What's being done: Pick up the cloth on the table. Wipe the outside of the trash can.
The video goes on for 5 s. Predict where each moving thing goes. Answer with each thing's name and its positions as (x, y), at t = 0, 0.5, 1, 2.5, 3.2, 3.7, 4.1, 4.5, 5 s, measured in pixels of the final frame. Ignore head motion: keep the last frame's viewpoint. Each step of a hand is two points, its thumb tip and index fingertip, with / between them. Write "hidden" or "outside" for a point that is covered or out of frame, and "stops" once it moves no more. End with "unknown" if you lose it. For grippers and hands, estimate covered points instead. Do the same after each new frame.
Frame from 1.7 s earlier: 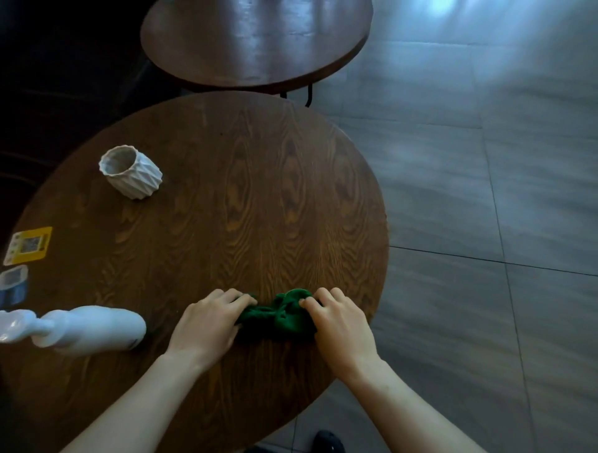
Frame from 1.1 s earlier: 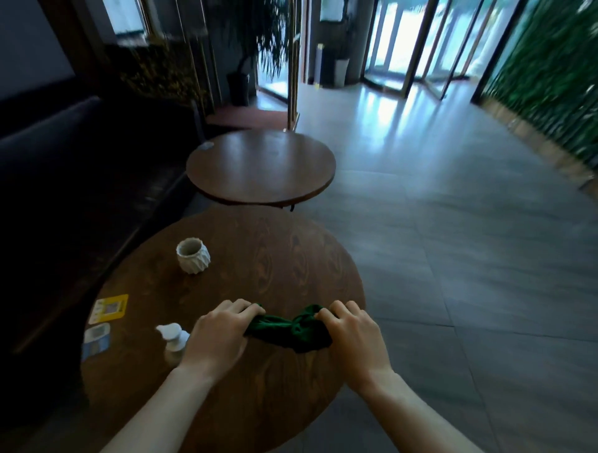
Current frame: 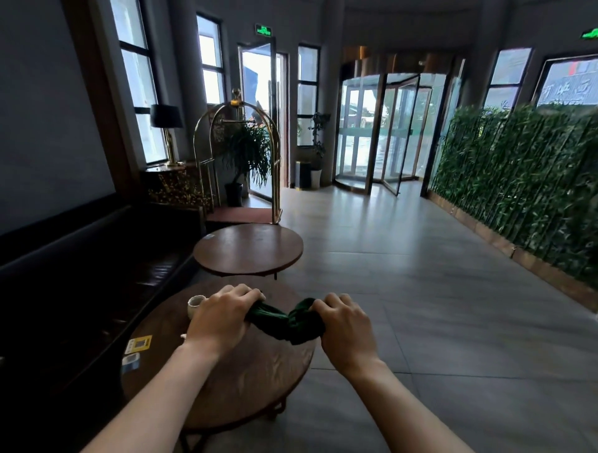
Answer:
green cloth: (286, 321) (295, 352) (246, 411) outside outside outside outside outside outside
left hand: (252, 311)/(267, 293) (254, 344)/(273, 325) (204, 407)/(225, 381) outside outside outside outside outside outside
right hand: (326, 322)/(312, 308) (339, 347)/(322, 331) (293, 409)/(279, 392) outside outside outside outside outside outside

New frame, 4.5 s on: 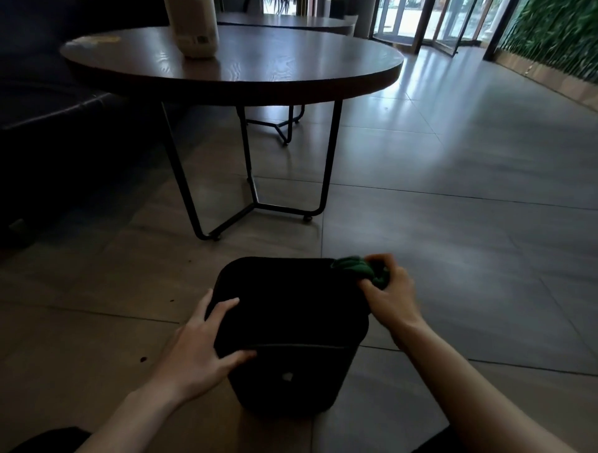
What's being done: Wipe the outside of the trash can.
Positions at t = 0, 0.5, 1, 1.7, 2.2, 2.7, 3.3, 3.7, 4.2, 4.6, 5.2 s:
green cloth: (363, 271) (369, 287) (308, 303) (301, 326) (298, 382) (299, 396) (303, 379) (299, 336) (303, 283) (308, 291) (309, 280)
black trash can: (291, 334) (296, 325) (295, 348) (299, 338) stops
left hand: (256, 355)/(240, 295) (268, 285)/(267, 288) (258, 285)/(275, 266) (255, 296)/(281, 268) (258, 289)/(282, 259) (259, 289)/(283, 259) (255, 288)/(283, 255) stops
right hand: (360, 279)/(363, 264) (365, 285)/(377, 267) (309, 317)/(310, 288) (280, 342)/(278, 337) (289, 417)/(271, 412) (290, 429)/(271, 428) (291, 416)/(274, 416) (271, 366)/(265, 363) (284, 302)/(282, 297) (288, 313)/(283, 309) (290, 301)/(287, 294)

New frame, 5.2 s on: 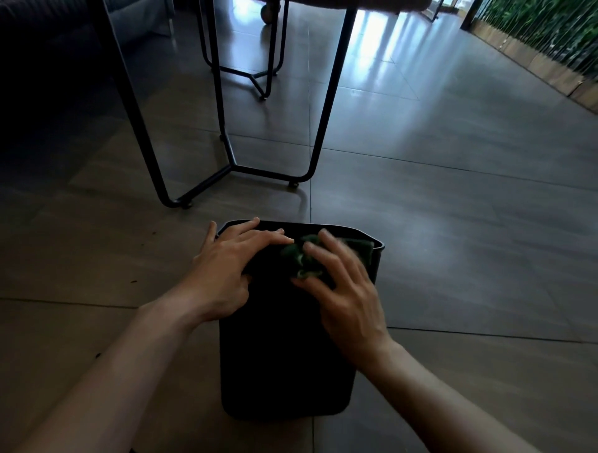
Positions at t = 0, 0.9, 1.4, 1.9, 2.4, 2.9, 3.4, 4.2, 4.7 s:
green cloth: (325, 260) (448, 263) (381, 279) (381, 281) (294, 250) (268, 364) (267, 365) (274, 398) (271, 374)
black trash can: (292, 321) (274, 328) (261, 340) (273, 344) (260, 342) (260, 336) (257, 332) stops
left hand: (249, 270)/(294, 234) (217, 279)/(241, 256) (195, 283)/(211, 268) (275, 276)/(290, 225) (241, 267)/(257, 223) (233, 267)/(244, 225) (230, 262)/(242, 221) (232, 261)/(242, 218) (227, 261)/(236, 218)
right hand: (301, 286)/(298, 278) (411, 249)/(434, 235) (354, 274)/(349, 268) (319, 248)/(320, 243) (303, 237)/(303, 211) (260, 406)/(222, 399) (239, 409)/(225, 407) (264, 422)/(234, 419) (240, 408)/(220, 404)

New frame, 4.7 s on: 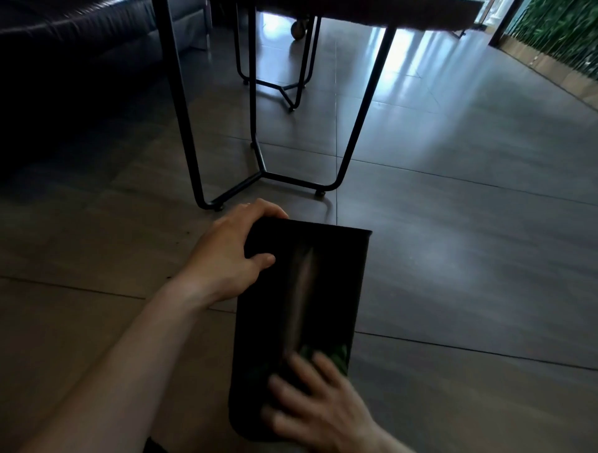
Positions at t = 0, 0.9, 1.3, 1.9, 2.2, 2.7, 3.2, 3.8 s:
green cloth: (308, 374) (329, 253) (327, 378) (334, 357) (331, 285) (334, 222) (324, 245) (312, 261)
left hand: (275, 260)/(287, 219) (288, 262)/(308, 224) (288, 263)/(304, 222) (284, 263)/(298, 223) (281, 261)/(296, 220) (289, 266)/(302, 221) (283, 260)/(297, 219) (277, 259)/(289, 219)
right hand: (278, 404)/(260, 398) (315, 265)/(316, 245) (293, 404)/(285, 398) (301, 375)/(277, 365) (305, 301)/(295, 281) (326, 232)/(326, 207) (315, 261)/(316, 242) (303, 281)/(302, 264)

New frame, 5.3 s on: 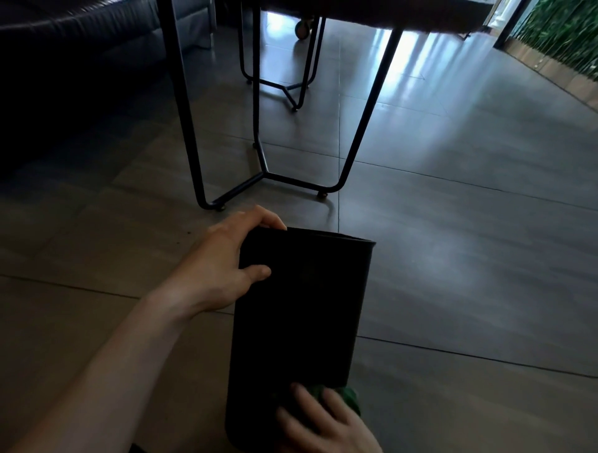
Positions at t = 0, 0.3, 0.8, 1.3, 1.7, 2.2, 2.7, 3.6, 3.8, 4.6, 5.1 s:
green cloth: (322, 403) (323, 245) (321, 258) (329, 375) (322, 375) (383, 379) (391, 288) (403, 298) (387, 286) (326, 348) (324, 397)
black trash can: (297, 336) (297, 341) (296, 343) (295, 345) (295, 343) (281, 344) (259, 343) (301, 347) (292, 343) stops
left hand: (269, 272)/(283, 231) (265, 273)/(282, 231) (268, 274)/(286, 234) (267, 277)/(283, 238) (267, 275)/(282, 235) (288, 245)/(263, 240) (237, 233)/(230, 243) (298, 283)/(315, 253) (275, 272)/(290, 256) (269, 268)/(287, 248) (269, 268)/(291, 249)
right hand: (293, 418)/(272, 413) (307, 254)/(303, 237) (306, 271)/(297, 255) (286, 392)/(276, 382) (281, 396)/(268, 388) (370, 353)/(372, 354) (357, 268)/(343, 242) (336, 261)/(338, 253) (377, 245)/(378, 237) (300, 380)/(278, 373) (301, 431)/(280, 426)

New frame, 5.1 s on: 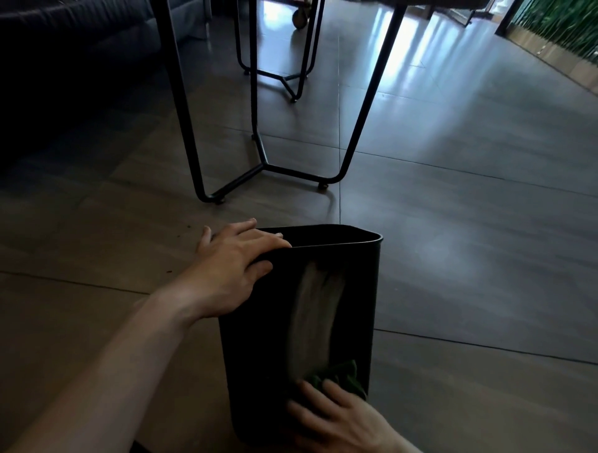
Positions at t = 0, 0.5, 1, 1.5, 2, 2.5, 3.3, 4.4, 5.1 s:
green cloth: (329, 388) (319, 359) (328, 307) (328, 266) (337, 287) (330, 310) (327, 388) (351, 397) (350, 353)
black trash can: (299, 332) (299, 335) (302, 334) (302, 334) (299, 332) (300, 329) (308, 332) (310, 330) (313, 322)
left hand: (271, 257)/(294, 238) (271, 259)/(296, 241) (271, 261)/(296, 243) (271, 259)/(294, 240) (274, 260)/(296, 245) (273, 257)/(294, 242) (279, 262)/(303, 249) (282, 262)/(304, 249) (285, 258)/(306, 245)
right hand: (306, 422)/(285, 417) (289, 383)/(274, 371) (293, 328)/(283, 311) (308, 281)/(301, 258) (320, 287)/(347, 254) (260, 362)/(288, 305) (298, 429)/(271, 408) (328, 408)/(305, 389) (329, 377)/(308, 359)

